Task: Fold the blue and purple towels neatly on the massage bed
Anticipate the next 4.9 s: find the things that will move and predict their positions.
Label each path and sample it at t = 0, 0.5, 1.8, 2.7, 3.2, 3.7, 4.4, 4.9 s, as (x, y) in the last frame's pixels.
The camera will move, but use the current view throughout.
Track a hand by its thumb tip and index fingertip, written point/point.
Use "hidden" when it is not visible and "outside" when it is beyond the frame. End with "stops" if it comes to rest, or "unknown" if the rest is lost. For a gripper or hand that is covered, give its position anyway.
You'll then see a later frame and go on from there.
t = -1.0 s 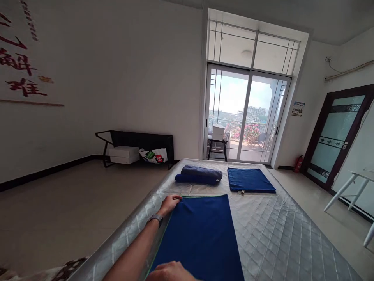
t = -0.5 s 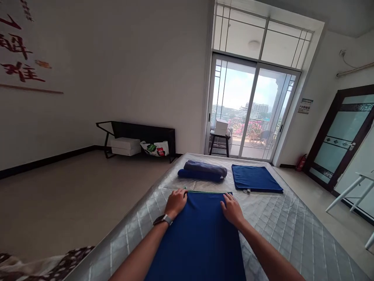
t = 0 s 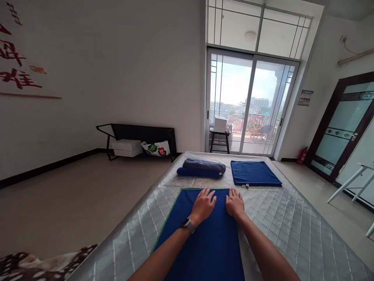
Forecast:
left hand: (213, 197)/(214, 190) (199, 197)/(195, 190) (190, 194)/(186, 187) (214, 204)/(214, 193) (188, 205)/(184, 196) (190, 204)/(185, 195) (219, 216)/(221, 205) (176, 226)/(174, 212)
right hand: (227, 196)/(230, 188) (227, 197)/(225, 186) (223, 195)/(226, 187) (223, 195)/(226, 187) (223, 195)/(227, 187) (223, 208)/(227, 198) stops

